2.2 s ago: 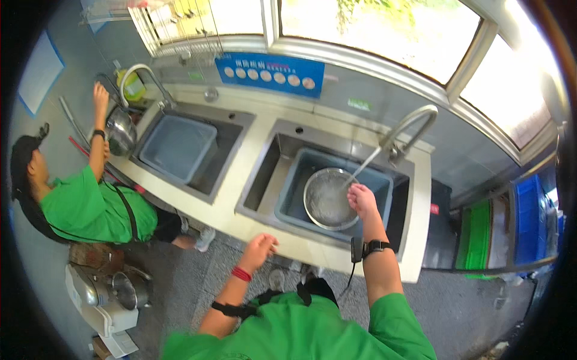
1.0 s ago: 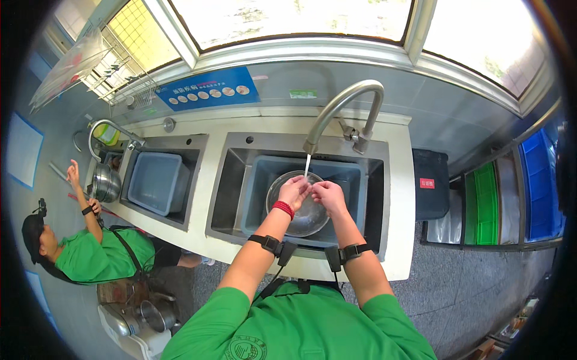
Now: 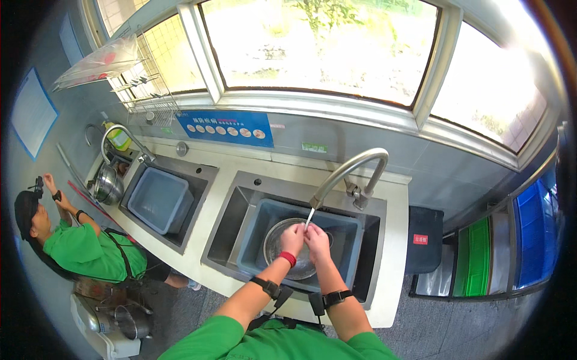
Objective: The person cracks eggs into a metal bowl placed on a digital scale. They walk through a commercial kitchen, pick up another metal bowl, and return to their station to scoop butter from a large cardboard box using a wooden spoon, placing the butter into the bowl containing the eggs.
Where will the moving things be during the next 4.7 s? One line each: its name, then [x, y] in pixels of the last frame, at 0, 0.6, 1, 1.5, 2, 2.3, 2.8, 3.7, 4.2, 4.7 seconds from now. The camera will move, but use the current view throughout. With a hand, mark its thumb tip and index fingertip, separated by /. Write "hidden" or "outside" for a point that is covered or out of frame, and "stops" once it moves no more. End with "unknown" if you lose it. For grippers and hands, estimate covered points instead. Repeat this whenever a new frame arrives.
left hand: [303, 227]/[303, 225] [302, 228]/[303, 221] [300, 216]/[299, 212] [310, 215]/[313, 219] [294, 211]/[298, 217] [291, 210]/[294, 217] [310, 229]/[310, 232] [345, 309]/[354, 300] outside outside
right hand: [308, 227]/[305, 223] [302, 226]/[293, 222] [305, 223]/[291, 221] [334, 238]/[330, 240] [308, 215]/[302, 216] [300, 220]/[296, 225] [316, 229]/[302, 233] [357, 310]/[345, 291] outside outside

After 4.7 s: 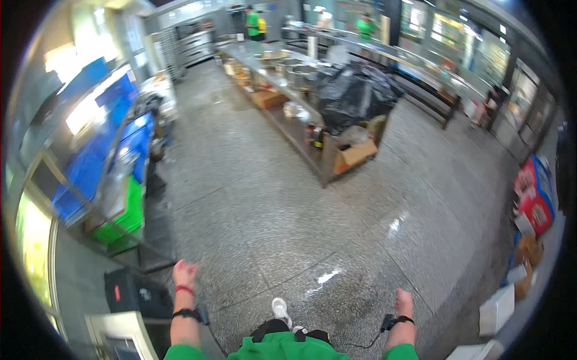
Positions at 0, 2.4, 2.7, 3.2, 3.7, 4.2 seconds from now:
left hand: [201, 256]/[197, 250] [411, 82]/[410, 83] [397, 74]/[396, 73] [386, 65]/[389, 65] [374, 59]/[376, 58] [369, 51]/[371, 50]
right hand: [405, 296]/[404, 299] [465, 156]/[464, 158] [455, 130]/[455, 132] [446, 124]/[446, 125] [426, 92]/[425, 93] [418, 82]/[419, 85]

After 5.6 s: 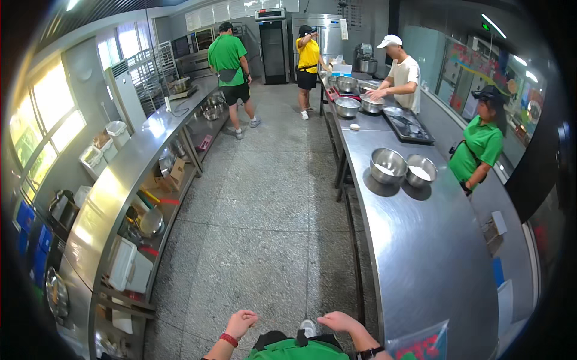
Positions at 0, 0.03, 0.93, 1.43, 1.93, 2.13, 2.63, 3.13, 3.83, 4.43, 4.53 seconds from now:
left hand: [256, 320]/[254, 318] [252, 313]/[251, 311] [265, 173]/[265, 174] [267, 144]/[267, 146] [292, 108]/[293, 110] [294, 109]/[294, 111] [309, 107]/[309, 108] [310, 102]/[310, 104] [301, 99]/[302, 100] [289, 94]/[289, 96] [290, 93]/[289, 95]
right hand: [318, 323]/[326, 327] [312, 314]/[319, 318] [316, 198]/[317, 203] [313, 139]/[317, 143] [347, 122]/[343, 131] [353, 123]/[349, 131] [356, 125]/[360, 129] [343, 115]/[344, 116] [310, 100]/[311, 103] [307, 86]/[309, 88] [309, 81]/[308, 84]

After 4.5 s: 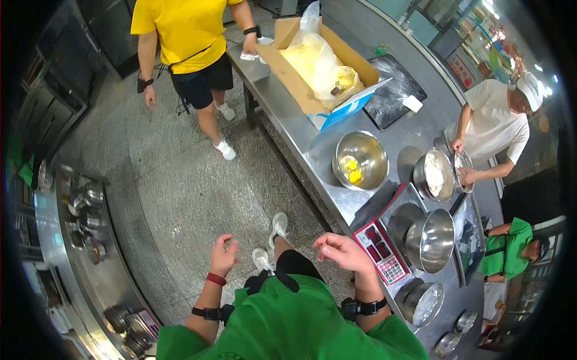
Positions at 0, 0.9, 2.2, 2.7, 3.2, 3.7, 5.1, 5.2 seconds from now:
wooden-handled metal spatula: [339, 88] [340, 79] [354, 67] [358, 61] [361, 65] [358, 61] [349, 63] [349, 63]
cardboard box of butter: [321, 76] [321, 76] [321, 76] [321, 76] [321, 76] [307, 89] stops
left hand: [235, 241]/[232, 237] [321, 72]/[319, 76] [313, 58]/[305, 64] [304, 57]/[292, 55] [293, 62]/[287, 64] [267, 52]/[267, 53] [272, 60]/[272, 55] [272, 60]/[272, 56]
right hand: [321, 251]/[315, 246] [325, 104]/[337, 111] [356, 83]/[359, 89] [351, 74]/[362, 79] [356, 75]/[366, 82] [353, 66]/[363, 75] [361, 53]/[358, 60] [369, 52]/[363, 59]

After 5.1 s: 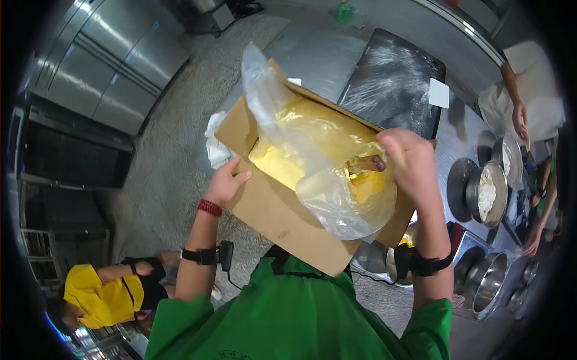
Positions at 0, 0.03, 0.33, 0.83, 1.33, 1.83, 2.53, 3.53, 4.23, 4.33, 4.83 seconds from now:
wooden-handled metal spatula: [368, 164] [368, 164] [360, 164] [361, 156] [391, 162] [398, 149] [376, 145] [372, 153] [351, 167] [352, 166] [360, 159]
right hand: [383, 144]/[379, 146] [396, 137]/[385, 142] [423, 134]/[376, 144] [435, 122]/[405, 164] [480, 128]/[442, 169] [436, 123]/[415, 153] [392, 133]/[394, 160] [384, 117]/[394, 149] [301, 183]/[323, 191] [309, 168]/[326, 180] [321, 164]/[339, 176]

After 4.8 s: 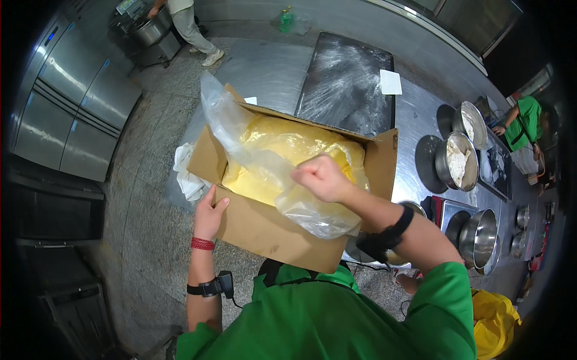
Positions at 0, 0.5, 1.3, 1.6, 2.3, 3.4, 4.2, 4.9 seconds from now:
wooden-handled metal spatula: [332, 161] [338, 152] [349, 145] [345, 144] [337, 159] [345, 171] [341, 174] [331, 175]
cardboard box of butter: [293, 175] [287, 183] [290, 184] [289, 185] [293, 183] [290, 184] [286, 187] [285, 180]
right hand: [296, 175]/[314, 183] [396, 150]/[397, 177] [391, 74]/[379, 114] [378, 86]/[370, 122] [364, 123]/[356, 147] [346, 154]/[361, 167] [341, 159]/[356, 161] [339, 143]/[352, 150]

